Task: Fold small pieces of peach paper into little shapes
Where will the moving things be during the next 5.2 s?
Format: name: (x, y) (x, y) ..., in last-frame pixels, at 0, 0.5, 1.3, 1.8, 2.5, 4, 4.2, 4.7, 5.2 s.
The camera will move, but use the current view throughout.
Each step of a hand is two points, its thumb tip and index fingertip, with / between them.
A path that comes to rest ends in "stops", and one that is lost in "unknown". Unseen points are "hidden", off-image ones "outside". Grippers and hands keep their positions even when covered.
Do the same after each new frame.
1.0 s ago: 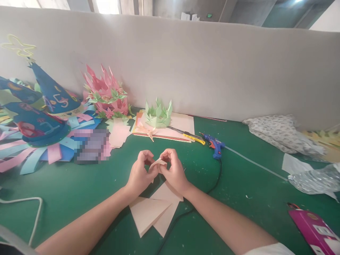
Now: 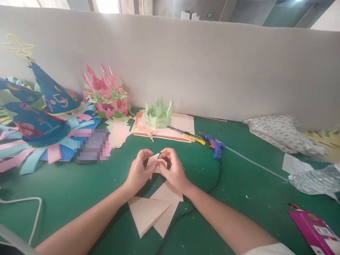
small folded peach paper: (155, 164) (156, 162) (153, 157) stops
left hand: (156, 162)/(152, 156) (157, 162)/(152, 155) (154, 155)/(153, 158) (153, 154)/(152, 155) (154, 155)/(157, 158) (154, 156)/(157, 158) (155, 157)/(157, 160) (155, 158)/(154, 163) (154, 155)/(156, 156)
right hand: (161, 163)/(162, 154) (162, 162)/(164, 152) (167, 159)/(161, 159) (162, 160)/(160, 158) (161, 160)/(159, 161) (157, 165)/(156, 166) (157, 166)/(155, 166) (156, 167)/(155, 168) (164, 156)/(162, 162)

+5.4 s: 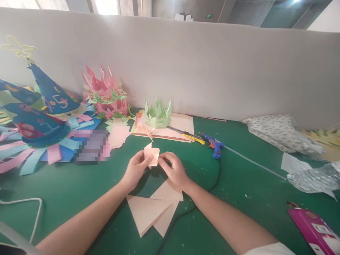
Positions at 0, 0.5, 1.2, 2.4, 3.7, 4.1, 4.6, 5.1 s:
small folded peach paper: (152, 156) (155, 156) (155, 156) (157, 155) (161, 152) (176, 162) (182, 157) (181, 157)
pile of peach paper triangles: (160, 204) (160, 204) (160, 204) (160, 204) (158, 208) (165, 213) (168, 209) (168, 209)
left hand: (153, 155)/(154, 157) (155, 158)/(154, 155) (160, 162)/(156, 158) (158, 160)/(153, 154) (157, 158)/(154, 160) (172, 168)/(168, 170) (179, 166)/(176, 165) (176, 165)/(174, 167)
right hand: (160, 159)/(159, 164) (159, 159)/(162, 167) (160, 159)/(165, 168) (166, 153)/(171, 162) (161, 203)/(153, 181) (185, 189)/(180, 187) (182, 164)/(178, 161) (182, 164)/(178, 163)

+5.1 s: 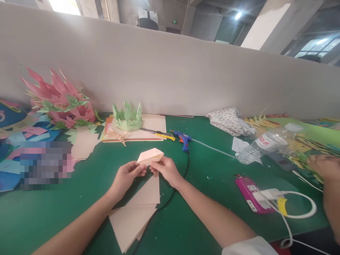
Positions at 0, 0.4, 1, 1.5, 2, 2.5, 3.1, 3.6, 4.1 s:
small folded peach paper: (150, 157) (151, 158) (150, 158) (148, 161) (148, 161) (147, 162) stops
right hand: (151, 162)/(149, 162) (149, 165)/(148, 168) (148, 164)/(146, 166) (147, 168)/(146, 170) (149, 166)/(149, 165) (151, 161)/(151, 166) (151, 163)/(151, 167) (156, 158)/(159, 169) (154, 163)/(151, 164)

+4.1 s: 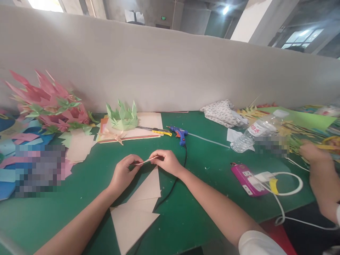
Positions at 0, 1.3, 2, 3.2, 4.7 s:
left hand: (141, 163)/(142, 164) (140, 171)/(145, 171) (141, 172)/(145, 172) (144, 167)/(144, 171) (144, 165)/(139, 172)
right hand: (153, 159)/(150, 160) (154, 162)/(155, 166) (152, 169)/(149, 172) (154, 167)/(155, 171) (155, 165)/(156, 167)

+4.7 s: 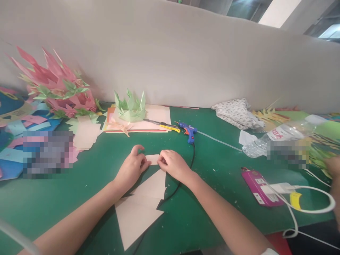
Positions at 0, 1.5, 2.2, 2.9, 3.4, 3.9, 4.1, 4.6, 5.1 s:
left hand: (150, 160)/(144, 167) (146, 162)/(153, 164) (142, 167)/(154, 166) (149, 160)/(149, 159) (150, 161)/(151, 163) (148, 162)/(148, 164) stops
right hand: (160, 161)/(162, 163) (158, 162)/(162, 162) (163, 161)/(165, 162) (156, 159)/(155, 156) (156, 157)/(154, 159) (156, 160)/(157, 163) stops

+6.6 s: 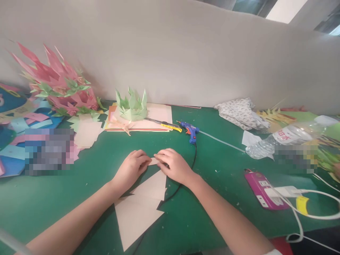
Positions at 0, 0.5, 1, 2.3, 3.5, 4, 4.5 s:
small folded peach paper: (154, 161) (153, 161) (155, 154) (158, 155) stops
left hand: (148, 161)/(151, 163) (146, 163)/(152, 163) (152, 155)/(152, 158) (155, 154)/(154, 160) stops

